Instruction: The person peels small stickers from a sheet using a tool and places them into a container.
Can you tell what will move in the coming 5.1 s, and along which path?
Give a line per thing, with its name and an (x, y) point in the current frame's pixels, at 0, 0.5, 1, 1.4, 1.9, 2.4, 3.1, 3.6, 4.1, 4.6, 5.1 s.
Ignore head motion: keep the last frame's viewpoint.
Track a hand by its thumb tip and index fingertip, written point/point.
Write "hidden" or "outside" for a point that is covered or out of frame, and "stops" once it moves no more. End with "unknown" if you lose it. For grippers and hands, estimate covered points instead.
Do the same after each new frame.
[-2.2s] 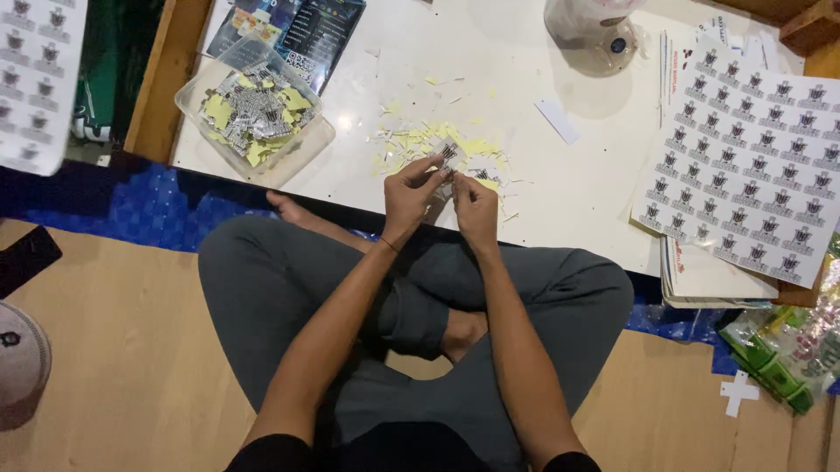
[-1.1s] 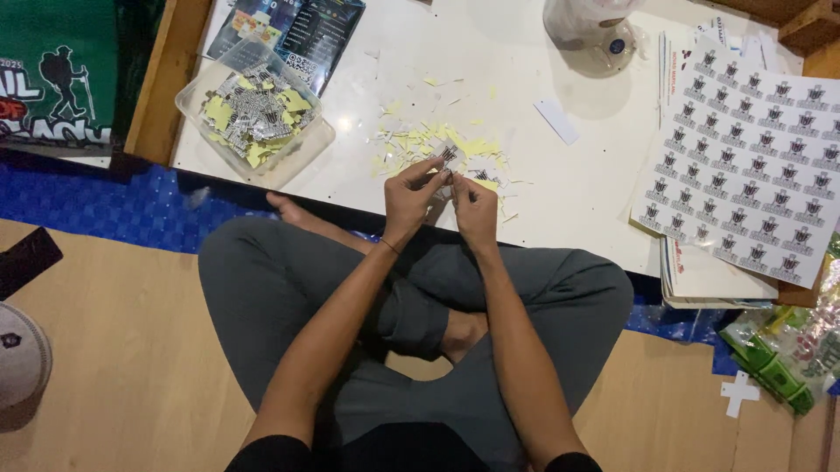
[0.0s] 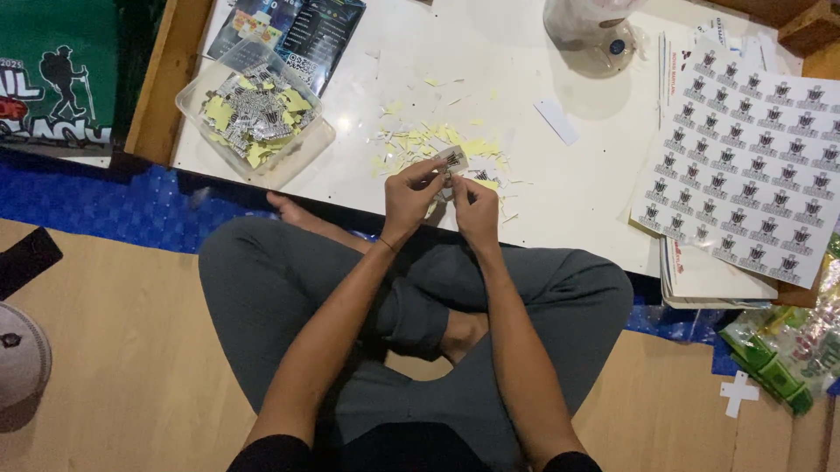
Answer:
small printed sticker strip: (450, 168) (445, 169) (445, 170) (446, 170) (449, 169) (456, 191) (448, 180) stops
small dark metal snipping tool: (451, 178) (452, 178) (452, 178) (452, 178) (465, 178) (477, 175) (462, 187) stops
right hand: (455, 172)/(449, 198) (458, 174)/(450, 203) (457, 173)/(452, 203) (456, 171)/(444, 195) (450, 177)/(451, 176) (468, 179)/(468, 182) (467, 175)/(457, 201) stops

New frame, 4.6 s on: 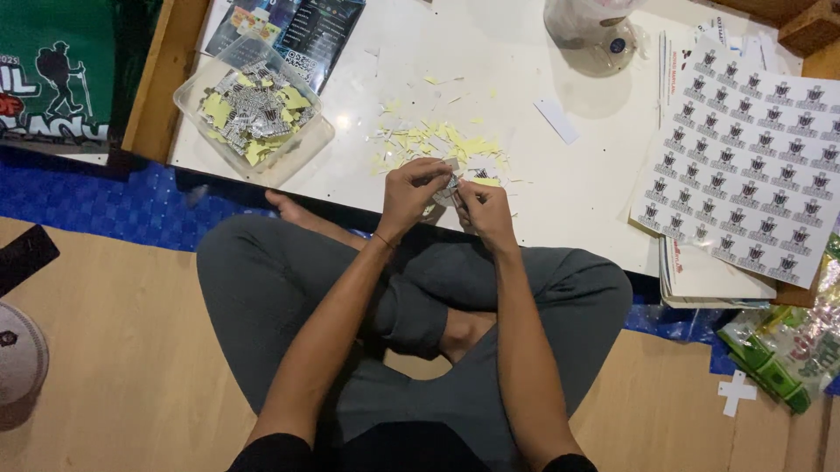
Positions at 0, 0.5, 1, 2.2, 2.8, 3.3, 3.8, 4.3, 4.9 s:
small dark metal snipping tool: (458, 191) (462, 186) (472, 176) (461, 184) (459, 186) (459, 186) (461, 188) hidden hidden
left hand: (448, 174)/(450, 163) (451, 175)/(448, 155) (450, 174)/(447, 161) (444, 169)/(444, 152) (442, 172)/(435, 143) (444, 171)/(436, 144) (444, 168)/(443, 156) stops
right hand: (460, 179)/(461, 211) (461, 177)/(458, 205) (464, 176)/(463, 173) (464, 171)/(454, 196) (459, 177)/(454, 201) (460, 179)/(457, 204) (463, 178)/(454, 201) stops

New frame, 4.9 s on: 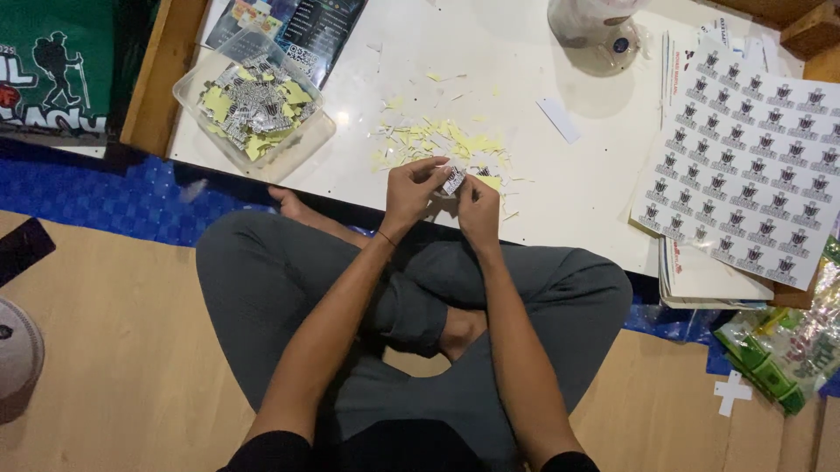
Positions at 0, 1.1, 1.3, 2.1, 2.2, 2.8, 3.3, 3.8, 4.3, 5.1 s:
left hand: (450, 169)/(447, 157) (450, 171)/(451, 160) (455, 173)/(457, 165) (455, 176)/(453, 176) (456, 171)/(454, 174) (449, 163)/(447, 178) (448, 165)/(447, 177) (449, 166)/(448, 181) (454, 163)/(452, 179) (456, 173)/(452, 189)
right hand: (469, 180)/(454, 194) (477, 167)/(461, 162) (456, 173)/(456, 173) (467, 173)/(462, 181) (469, 173)/(464, 181) (462, 171)/(457, 202) (457, 170)/(456, 204) (460, 170)/(458, 206) (460, 169)/(454, 202) (470, 171)/(468, 183)

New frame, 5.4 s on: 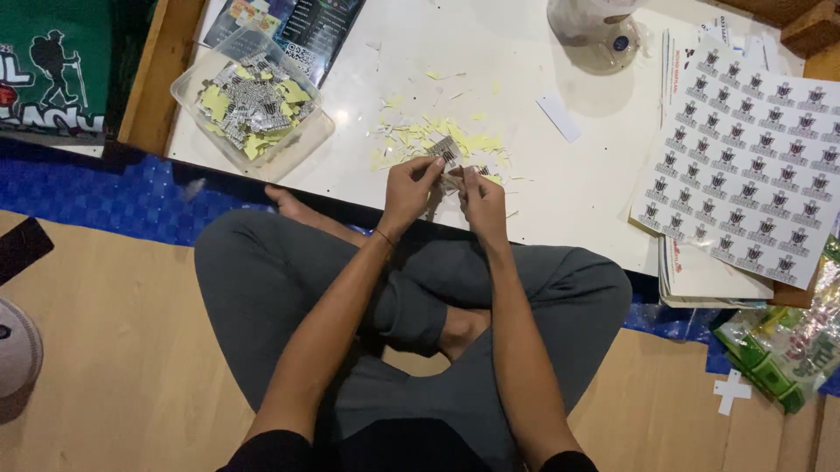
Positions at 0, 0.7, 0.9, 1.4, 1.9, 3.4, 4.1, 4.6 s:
small printed sticker strip: (446, 156) (446, 159) (447, 159) (440, 154) (448, 162) (448, 161) (448, 161) (457, 173)
right hand: (469, 165)/(455, 192) (455, 168)/(452, 202) (453, 170)/(454, 204) (463, 169)/(452, 200) stops

